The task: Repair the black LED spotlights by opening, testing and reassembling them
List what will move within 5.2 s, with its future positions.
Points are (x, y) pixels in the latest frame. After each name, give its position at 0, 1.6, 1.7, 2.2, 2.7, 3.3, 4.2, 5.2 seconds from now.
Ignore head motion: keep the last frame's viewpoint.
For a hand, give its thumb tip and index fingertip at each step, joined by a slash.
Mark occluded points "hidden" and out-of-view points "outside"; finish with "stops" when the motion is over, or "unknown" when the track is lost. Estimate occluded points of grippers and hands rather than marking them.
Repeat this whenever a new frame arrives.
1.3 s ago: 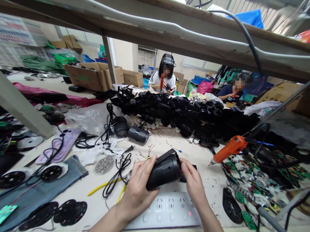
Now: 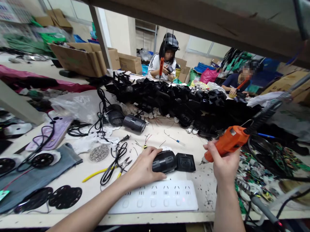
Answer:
black LED spotlight body: (164, 162) (168, 163) (167, 164) (167, 164) (155, 165) (153, 168) (150, 167) (159, 162)
orange electric screwdriver: (227, 143) hidden (203, 145) (189, 139) (184, 142) (159, 137) (164, 164) (224, 138)
left hand: (165, 175)/(164, 151) (169, 172)/(165, 160) (169, 173)/(166, 160) (170, 173)/(168, 157) (151, 179)/(156, 149) (150, 179)/(153, 158) (151, 177)/(154, 161) (157, 177)/(153, 153)

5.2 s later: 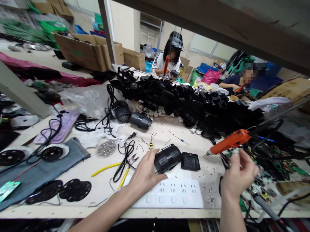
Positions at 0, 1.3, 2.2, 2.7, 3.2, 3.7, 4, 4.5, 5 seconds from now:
black curved spotlight cover: hidden (168, 154) (172, 155) (194, 133) (191, 134) (190, 138) (190, 136) (195, 140) (195, 140)
left hand: (164, 174)/(160, 151) (160, 171)/(158, 152) (161, 171)/(159, 153) (161, 170)/(157, 153) (163, 167)/(155, 151) (180, 123)/(183, 132) (183, 122)/(183, 130) (162, 167)/(158, 144) (168, 167)/(161, 146)
right hand: (231, 155)/(237, 151) (158, 166)/(171, 145) (169, 165)/(180, 144) (191, 133)/(200, 127) (199, 132)/(198, 127) (194, 138)/(188, 127) (188, 138)/(192, 130) (181, 144)/(180, 142) (176, 149)/(177, 144)

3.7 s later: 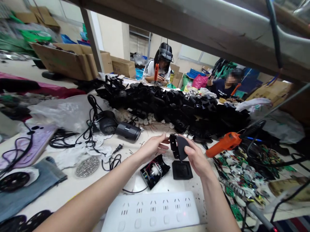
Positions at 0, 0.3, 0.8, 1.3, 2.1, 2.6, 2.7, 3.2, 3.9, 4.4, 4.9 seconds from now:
black LED spotlight body: (155, 172) (155, 172) (156, 169) (158, 170) (158, 172) (157, 173) (158, 172) (153, 164) (139, 113) (167, 128) (169, 180)
black curved spotlight cover: (179, 147) (181, 144) (187, 147) stops
black power cord with plug: (114, 161) (114, 161) (114, 161) (114, 161) (114, 161) (114, 161) (114, 161) (114, 161) (117, 198) outside outside
left hand: (168, 132)/(173, 141) (172, 130)/(173, 138) (151, 183)/(148, 156) (159, 182)/(152, 157) (155, 162)/(153, 170) (155, 162)/(152, 170) (155, 162)/(152, 170) (152, 147)/(158, 156) (122, 91)/(148, 99) (147, 100)/(171, 102) (159, 158)/(169, 166)
right hand: (182, 147)/(177, 136) (179, 147)/(183, 137) (172, 153)/(171, 151) (168, 158)/(169, 153) (171, 160)/(171, 163) (170, 160)/(169, 166) (170, 160)/(169, 166) (171, 147)/(169, 150) (131, 182)/(115, 177) outside (203, 205)/(196, 203)

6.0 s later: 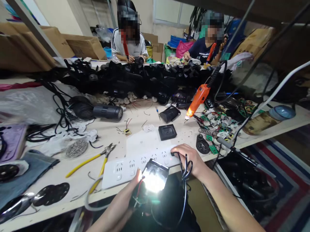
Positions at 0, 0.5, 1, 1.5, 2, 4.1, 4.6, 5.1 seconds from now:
black LED spotlight body: (152, 182) (154, 199) (145, 189) (132, 143) (130, 140) (127, 127) (125, 127) (130, 136)
black power cord with plug: (186, 171) (185, 173) (185, 175) (180, 174) (177, 168) hidden hidden (176, 160)
left hand: (144, 171)/(151, 184) (143, 189)/(152, 180) (133, 192)/(136, 177) (123, 140)/(131, 133) (120, 138)/(124, 135) (119, 122)/(122, 121) (118, 122)/(121, 122) (125, 123)/(130, 135)

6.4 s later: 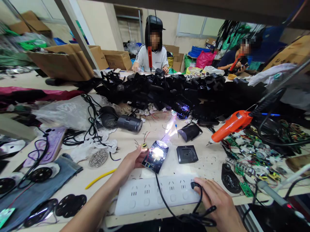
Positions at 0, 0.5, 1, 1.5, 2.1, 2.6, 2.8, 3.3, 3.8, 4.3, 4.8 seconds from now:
black LED spotlight body: (155, 157) (156, 157) (156, 157) (156, 158) (155, 159) (155, 159) (155, 163) (157, 167) (156, 170) (151, 158) (153, 161)
left hand: (146, 146)/(151, 150) (148, 146)/(153, 152) (149, 146)/(153, 152) (148, 145)/(154, 151) (149, 146)/(154, 152) (147, 145)/(157, 150) (147, 146)/(160, 151) (150, 148)/(160, 144) (149, 148)/(160, 151) (150, 150)/(153, 145) (146, 148)/(156, 151)
right hand: (199, 188)/(193, 180) (198, 188)/(192, 182) (200, 190)/(192, 184) (204, 189)/(195, 183) (169, 157)/(164, 159) (169, 153)/(165, 157) (171, 153)/(166, 157) (163, 158)/(152, 160) (164, 158)/(152, 165) (169, 166)/(149, 168) (171, 152)/(165, 155)

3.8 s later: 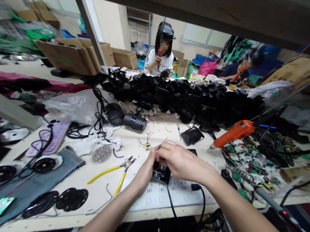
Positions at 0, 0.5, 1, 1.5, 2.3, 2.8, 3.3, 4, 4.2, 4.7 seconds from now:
black LED spotlight body: (162, 169) (158, 157) (158, 160) (157, 161) (160, 167) (161, 168) (161, 166) (158, 159) (156, 154) (156, 155)
left hand: (156, 147)/(165, 151) (158, 149)/(158, 145) (152, 147)/(161, 151) (151, 147)/(162, 152) (153, 147)/(166, 160) (160, 150)/(165, 160) (158, 148)/(165, 156) (155, 142)/(161, 148) (157, 144)/(155, 143) (158, 148)/(152, 142)
right hand: (170, 158)/(159, 164) (176, 166)/(157, 167) (177, 153)/(172, 155) (174, 155)/(168, 157) (170, 159)/(170, 160) (171, 161)/(171, 161) (173, 159)/(171, 162) (164, 182)/(165, 176) (168, 176)/(163, 176) (173, 165)/(168, 167)

